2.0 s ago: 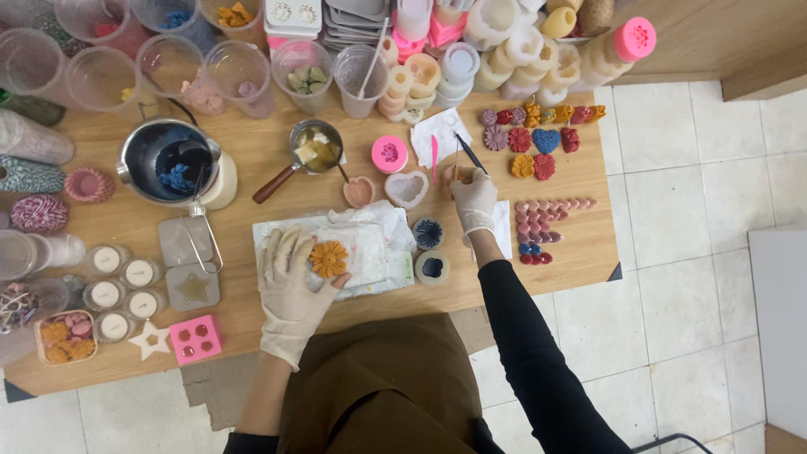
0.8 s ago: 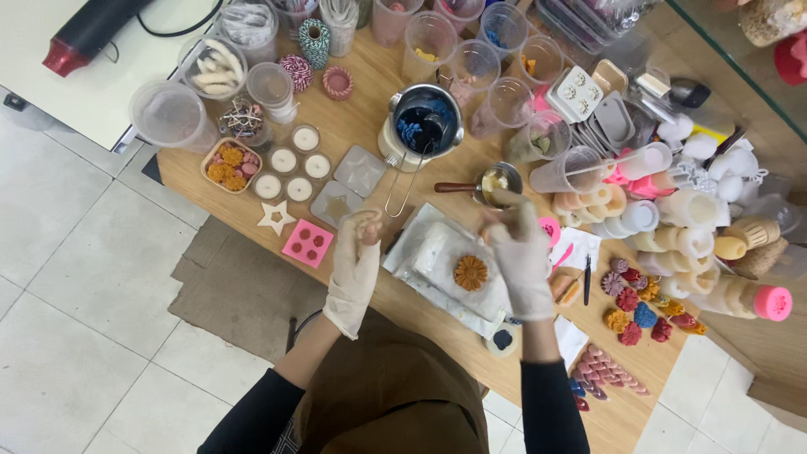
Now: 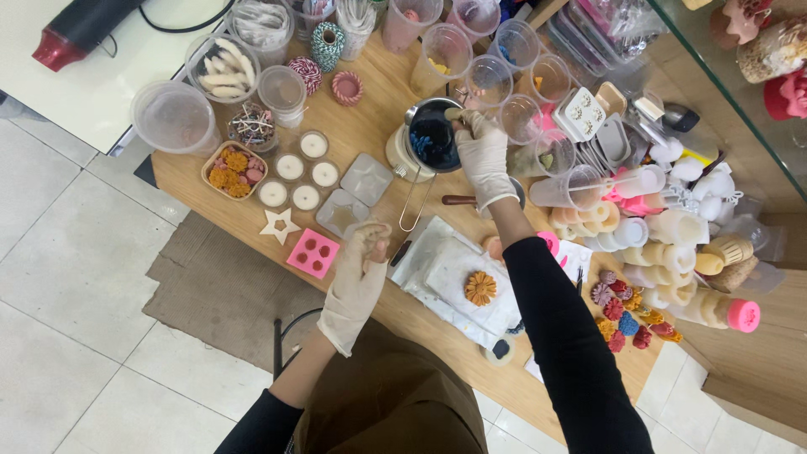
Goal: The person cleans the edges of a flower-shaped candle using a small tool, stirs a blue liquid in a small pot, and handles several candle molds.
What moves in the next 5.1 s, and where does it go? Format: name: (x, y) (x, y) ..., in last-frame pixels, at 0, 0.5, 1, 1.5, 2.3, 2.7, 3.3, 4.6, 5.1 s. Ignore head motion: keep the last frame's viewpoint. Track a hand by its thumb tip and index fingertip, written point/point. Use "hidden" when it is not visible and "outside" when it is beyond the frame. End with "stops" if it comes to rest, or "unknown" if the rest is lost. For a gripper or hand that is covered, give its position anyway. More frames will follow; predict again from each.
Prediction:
left hand: (384, 246)/(384, 229) (391, 250)/(390, 235) (384, 247)/(384, 236) (384, 249)/(385, 240) (395, 200)/(382, 196) (416, 169)/(434, 199) (415, 169)/(436, 200) (419, 169)/(442, 204) (424, 176)/(446, 208)
right hand: (458, 126)/(452, 111) (464, 129)/(457, 123) (460, 135)/(446, 120) (454, 136)/(438, 128) (460, 157)/(433, 147) (471, 163)/(451, 142) (456, 164)/(437, 144) (473, 164)/(455, 140) (459, 181)/(453, 140)

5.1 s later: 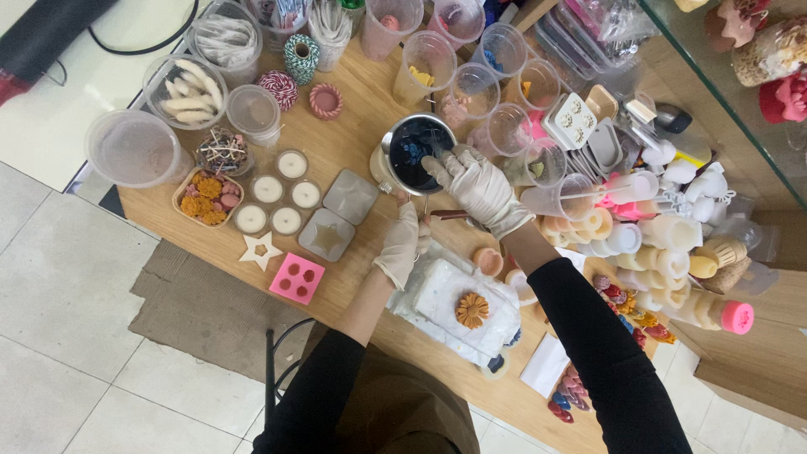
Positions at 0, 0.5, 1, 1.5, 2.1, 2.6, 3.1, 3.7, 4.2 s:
thin metal stirrer: (434, 150) (418, 144) (424, 161) (423, 152) hidden hidden hidden (423, 156) (423, 156)
left hand: (402, 191)/(426, 224) (399, 190)/(421, 224) (402, 190)/(423, 227) (397, 185)/(418, 222) (398, 184)/(421, 222) (399, 184)/(420, 221) (392, 184)/(416, 221) (359, 246)/(337, 244) outside
right hand: (438, 202)/(430, 160) (436, 186)/(417, 160) (445, 185)/(433, 169) (433, 162)/(431, 155) (430, 152)/(433, 147) (443, 128)/(448, 130) (426, 148)/(418, 139) (470, 152)/(477, 140) (561, 301)/(564, 273)

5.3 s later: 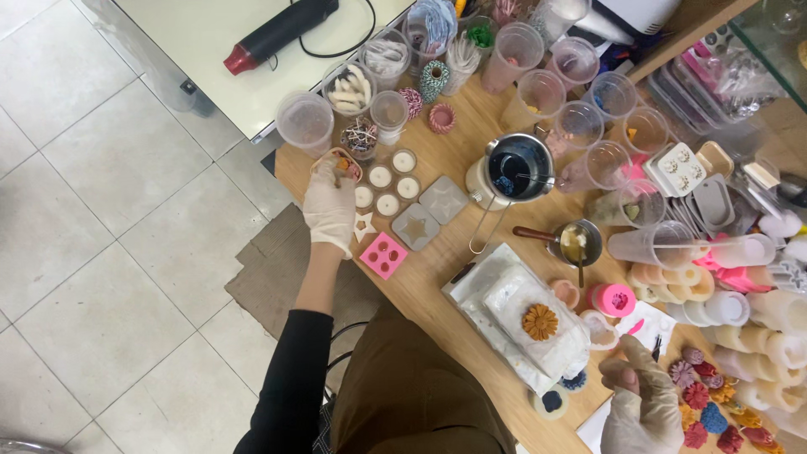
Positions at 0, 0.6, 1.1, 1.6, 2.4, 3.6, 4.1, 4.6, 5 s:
orange flower-shaped candle: (540, 322) (540, 322) (540, 322) (540, 322) (540, 322) (540, 322) (540, 320) (581, 342) (595, 368)
short candle wick with metal tab: hidden hidden hidden (496, 230) (576, 334) hidden hidden (620, 380) (630, 385)
left hand: (349, 175)/(340, 158) (379, 119)/(372, 107) (374, 96)/(370, 87) (488, 230)/(490, 201) (540, 317)/(545, 289) (542, 384)/(541, 378) (528, 342)/(555, 295) (578, 327)/(585, 326) (593, 357)/(600, 345)
right hand: (623, 370)/(628, 351) (598, 330)/(599, 307) (582, 324)/(584, 301) (516, 279)/(571, 239) (566, 341)/(598, 322) (548, 395)/(559, 385) (584, 388)/(600, 381) (618, 387)/(645, 384) (625, 395)/(663, 390)

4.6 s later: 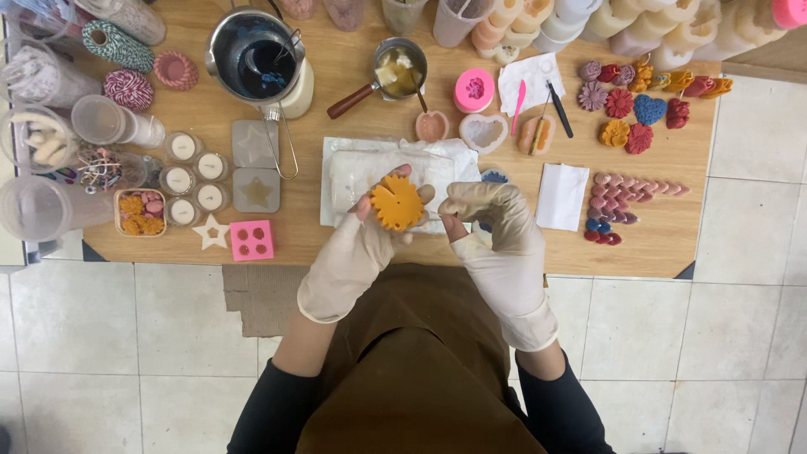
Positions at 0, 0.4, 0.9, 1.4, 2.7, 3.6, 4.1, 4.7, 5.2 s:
orange flower-shaped candle: (396, 203) (404, 229) (406, 232) (410, 230) (414, 227) (419, 221) (425, 221) (440, 240) (429, 246)
short candle wick with metal tab: (440, 214) (417, 234) (418, 239) (421, 237) (420, 234) hidden hidden hidden hidden
left hand: (367, 201)/(403, 175) (370, 234)/(416, 188) (377, 241)/(422, 192) (390, 243)/(422, 191) (396, 243)/(425, 191) (407, 238)/(431, 187) (423, 249)/(432, 183) (453, 289)/(444, 196) (433, 302)/(431, 205)
right hand: (446, 221)/(462, 199) (426, 242)/(444, 213) (427, 246)/(445, 217) (429, 245)/(447, 219) (427, 240)/(444, 215) (430, 233)/(452, 214) (437, 236)/(461, 213) (458, 250)/(500, 225) (445, 261)/(483, 242)

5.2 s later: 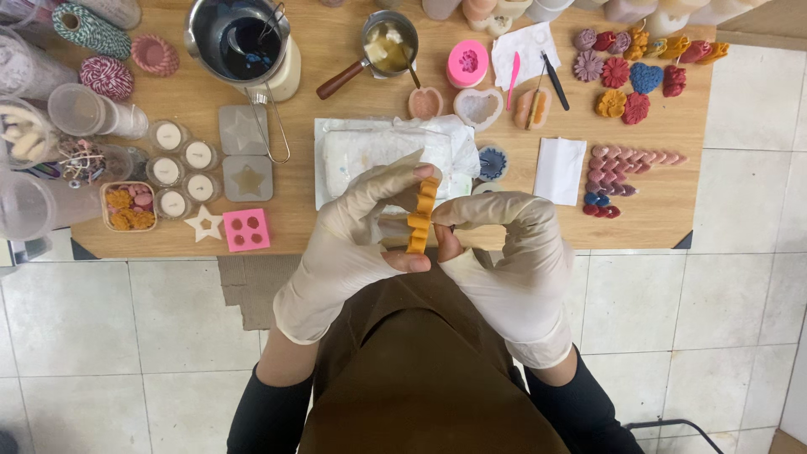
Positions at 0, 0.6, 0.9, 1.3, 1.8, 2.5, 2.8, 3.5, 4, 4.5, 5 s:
orange flower-shaped candle: (422, 217) (427, 217) (427, 215) (426, 214) (427, 216) (429, 217) (445, 225) (425, 214) stops
left hand: (430, 275)/(423, 174) (435, 272)/(428, 177) (437, 272)/(429, 176) (436, 273)/(430, 177) (438, 271)/(433, 177) (438, 272)/(436, 177) (456, 275)/(452, 184) (436, 276)/(423, 175) (435, 273)/(424, 176) (436, 273)/(424, 181) (435, 274)/(429, 182)
right hand: (440, 232)/(478, 209) (442, 231)/(485, 210) (441, 233)/(491, 214) (438, 235)/(488, 218) (436, 234)/(487, 222) (439, 239)/(483, 225) (453, 238)/(497, 225) (438, 228)/(458, 215) stops

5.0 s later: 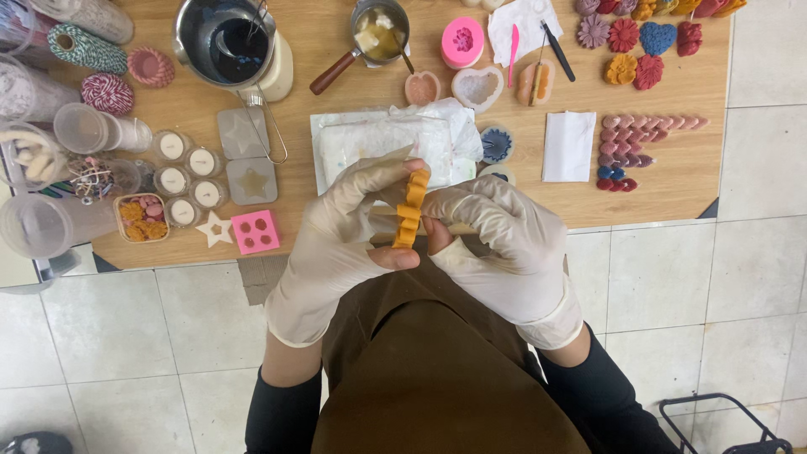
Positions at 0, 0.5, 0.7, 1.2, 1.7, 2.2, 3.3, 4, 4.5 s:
orange flower-shaped candle: (411, 209) (414, 206) (403, 193) (361, 150) (325, 137) (338, 146) (362, 164) (358, 204) (364, 201)
wooden-handled awl: (536, 77) (536, 77) (536, 77) (536, 77) (536, 77) (530, 75) (510, 236) (489, 318) (503, 306)
short candle wick with metal tab: hidden hidden hidden hidden (336, 156) (340, 159) (360, 187) (360, 228) (365, 227)
left hand: (422, 269)/(409, 174) (426, 265)/(413, 169) (425, 247)/(406, 153) (375, 179)/(331, 99) (306, 154)/(316, 117) (311, 156)/(328, 138) (312, 168)/(372, 138) (301, 225)/(358, 159) (306, 224)/(365, 153)
right hand: (429, 221)/(437, 209) (431, 220)/(439, 206) (428, 212)/(437, 186) (503, 158)/(493, 150) (517, 140)/(517, 130) (532, 81)/(544, 83) (580, 234)/(520, 216) (511, 347)/(488, 278) (519, 338)/(495, 272)

